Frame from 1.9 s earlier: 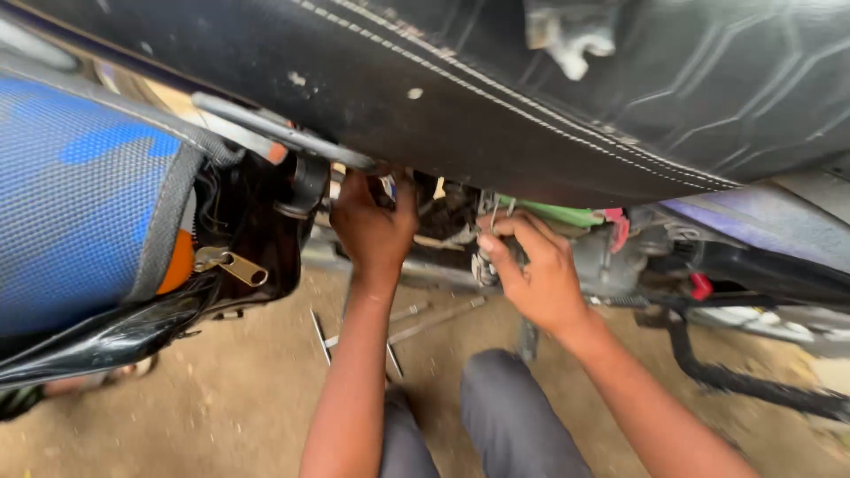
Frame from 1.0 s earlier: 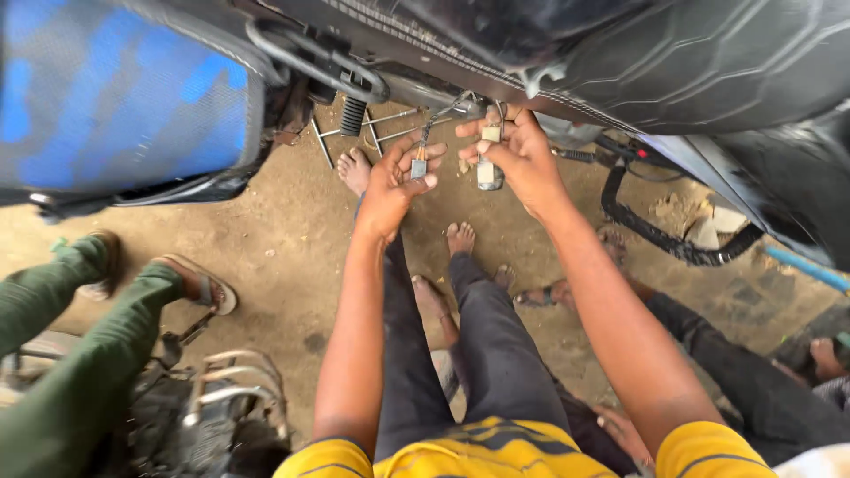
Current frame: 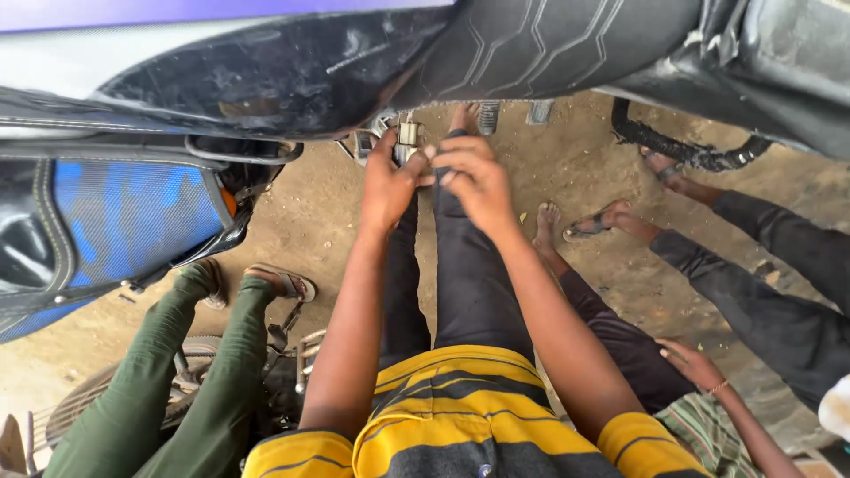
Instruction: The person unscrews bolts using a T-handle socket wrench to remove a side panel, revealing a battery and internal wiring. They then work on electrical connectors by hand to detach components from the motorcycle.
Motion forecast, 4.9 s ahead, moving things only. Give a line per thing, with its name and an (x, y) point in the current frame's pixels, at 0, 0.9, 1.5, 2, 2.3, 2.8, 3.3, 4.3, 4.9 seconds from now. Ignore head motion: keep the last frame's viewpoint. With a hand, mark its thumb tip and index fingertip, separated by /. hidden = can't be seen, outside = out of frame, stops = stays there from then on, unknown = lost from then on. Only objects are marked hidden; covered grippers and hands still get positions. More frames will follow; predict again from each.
cream plastic wire connector: (409, 133) (403, 137) (406, 141) (433, 137) (449, 136) (421, 147) (422, 149) (401, 150) hidden
left hand: (431, 147)/(418, 133) (423, 155)/(396, 159) (425, 157)/(392, 148) (414, 162)/(386, 154) (400, 150)/(379, 143) (439, 148)/(431, 137) (432, 150)/(424, 135) (391, 134)/(399, 146) (411, 141)/(400, 133)
right hand: (438, 175)/(437, 151) (413, 128)/(406, 125) (416, 126)/(413, 120) (434, 121)/(430, 111) (447, 142)/(447, 130) (458, 146)/(456, 130) (439, 127)/(441, 121) (423, 119)/(417, 122) (426, 120)/(421, 120)

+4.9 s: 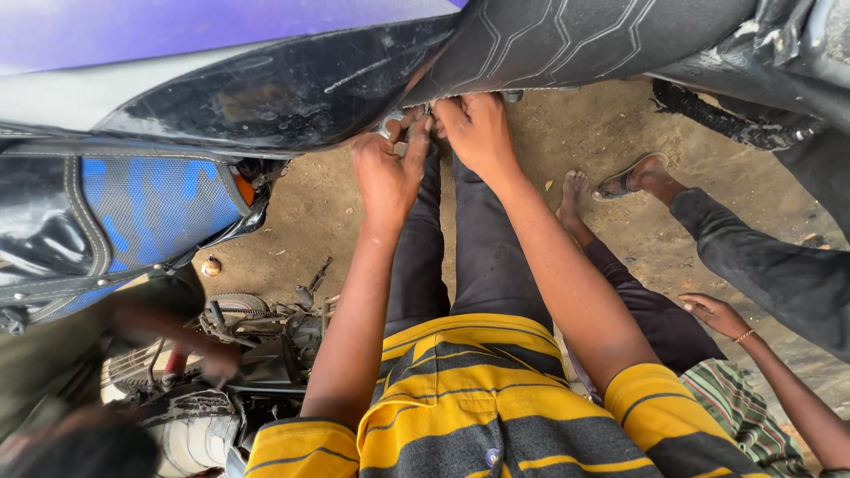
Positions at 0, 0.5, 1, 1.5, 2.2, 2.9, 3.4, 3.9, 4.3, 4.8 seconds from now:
cream plastic wire connector: hidden hidden hidden (435, 115) (422, 126) (410, 137) (400, 127) (415, 132) (427, 129) (442, 125)
left hand: (426, 125)/(414, 115) (419, 123)/(418, 130) (428, 130)/(419, 122) (416, 130)/(405, 118) (414, 132)/(406, 117) (399, 121)/(418, 122) (407, 132)/(401, 116) (398, 126)/(402, 126) (419, 107)/(411, 96) (434, 98)/(440, 98)
right hand: (443, 99)/(438, 99) (449, 103)/(442, 97) (446, 101)/(445, 102) (444, 111)/(433, 110) (438, 96)/(439, 111) (443, 105)/(436, 106) (436, 101)/(430, 106) (420, 126)/(419, 115) (431, 124)/(436, 116) (447, 124)/(443, 108)

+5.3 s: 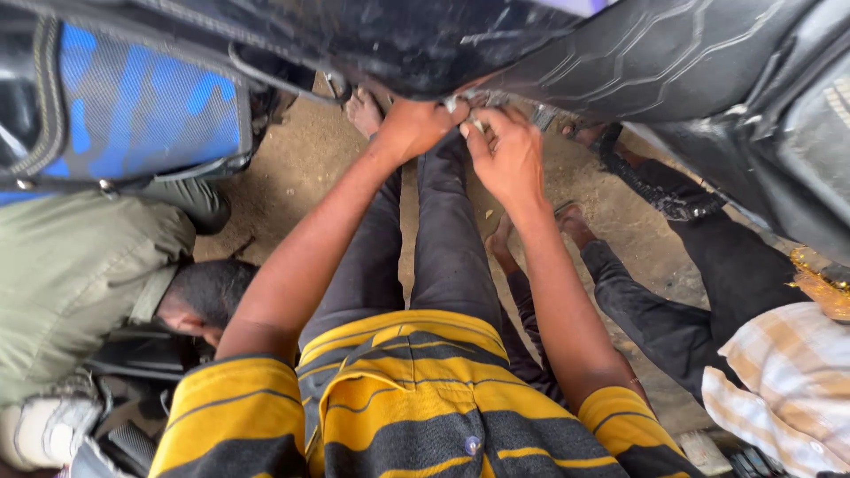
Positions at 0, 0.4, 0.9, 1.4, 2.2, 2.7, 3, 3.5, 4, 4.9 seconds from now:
cream plastic wire connector: (475, 126) (492, 147) (479, 137) (452, 125) (444, 128) (442, 131) (440, 133) (438, 135) (438, 141) (433, 131)
left hand: (464, 108)/(462, 87) (417, 109)/(419, 81) (468, 125)/(471, 114) (454, 126)/(453, 109) (444, 124)/(447, 128) (442, 130)/(436, 123) (443, 130)/(434, 132) (434, 112)/(449, 115) (443, 120)/(447, 114) (436, 109)/(444, 119)
right hand: (467, 127)/(475, 114) (491, 147)/(488, 133) (469, 144)/(479, 135) (471, 118)/(473, 106) (464, 113)/(457, 108) (457, 110)/(463, 119) (457, 110)/(461, 111) (470, 110)/(461, 108) (464, 118)/(457, 116) (455, 99)/(447, 95)

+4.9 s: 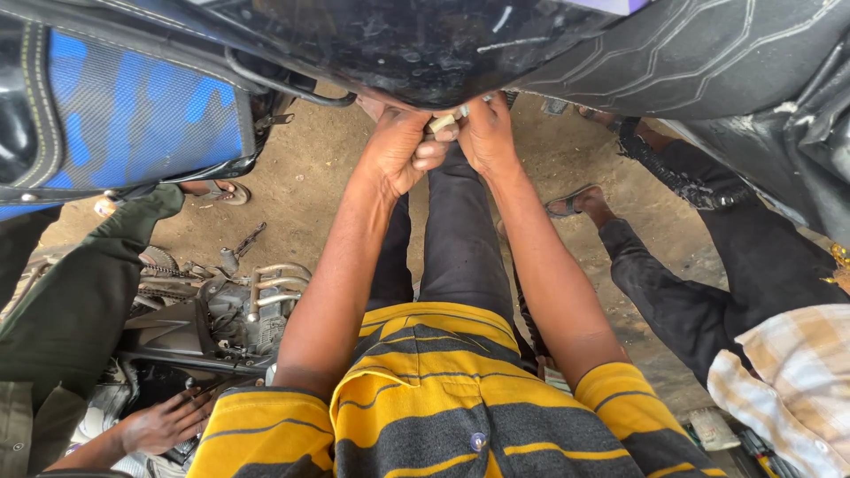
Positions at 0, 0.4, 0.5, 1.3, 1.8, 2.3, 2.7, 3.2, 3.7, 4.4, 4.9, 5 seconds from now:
cream plastic wire connector: (442, 122) (450, 120) (449, 119) (434, 116) (441, 122) (453, 121) (462, 121) (431, 108) (429, 116) (458, 126) (453, 121) (452, 120)
left hand: (445, 99)/(454, 111) (455, 109)/(454, 115) (452, 107)/(449, 115) (456, 115)/(451, 116) (447, 123)/(430, 94) (451, 137)/(459, 95) (458, 123)/(463, 111) (419, 77)/(425, 67) (423, 95)/(432, 98) (453, 106)/(476, 111) (454, 122)/(439, 104) (458, 122)/(440, 104)
right hand: (466, 85)/(458, 81) (474, 87)/(463, 81) (469, 89)/(464, 85) (470, 115)/(466, 107) (462, 113)/(469, 100) (479, 99)/(486, 99) (482, 104)/(484, 118) (471, 161)/(471, 170) (477, 108)/(467, 90) (467, 109)/(464, 98) (458, 98)/(459, 94) (446, 96)/(453, 90)

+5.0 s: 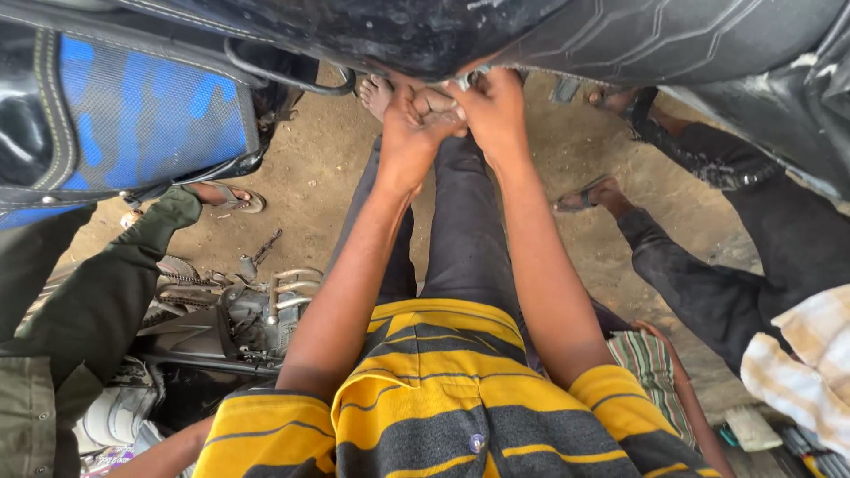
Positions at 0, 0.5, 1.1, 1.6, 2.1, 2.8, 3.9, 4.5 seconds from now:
cream plastic wire connector: (456, 110) (449, 103) (436, 94) (452, 104) hidden hidden (494, 113) (489, 117)
left hand: (462, 110)/(444, 93) (445, 94)/(453, 94) (452, 97)/(440, 90) (463, 108)/(456, 103) (475, 102)/(474, 82) (474, 94)/(469, 73) (474, 84)/(477, 86) (470, 88)/(470, 82)
right hand: (450, 87)/(457, 81) (473, 90)/(466, 89) (467, 160)/(471, 170) (474, 85)/(476, 91) (486, 88)/(490, 88) (481, 137)/(490, 116) (504, 105)/(493, 84) (498, 95)/(487, 101)

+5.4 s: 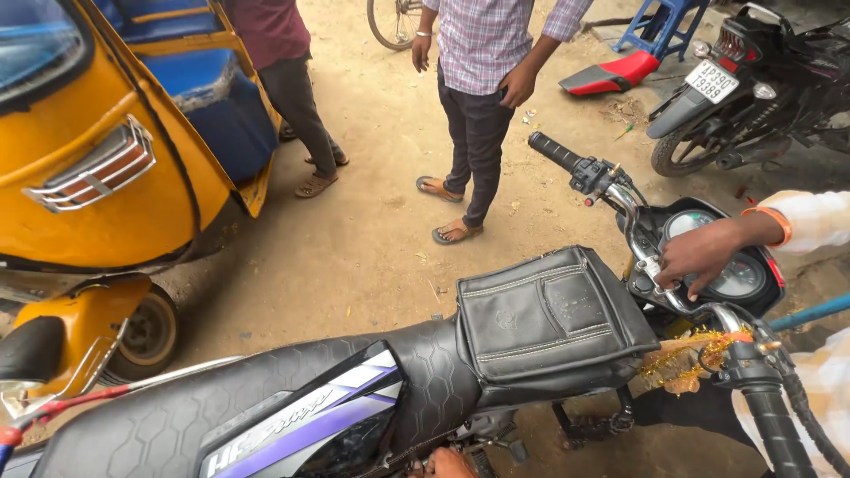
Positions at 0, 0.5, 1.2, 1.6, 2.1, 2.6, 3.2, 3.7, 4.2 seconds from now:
right hand: (679, 321)/(663, 307) (578, 370)/(573, 360) (429, 459)/(425, 464) (425, 468)/(422, 469) (415, 466)/(417, 474) (414, 462)/(413, 462) (434, 472)/(434, 474) (442, 467)/(440, 469) (445, 474)/(442, 467)

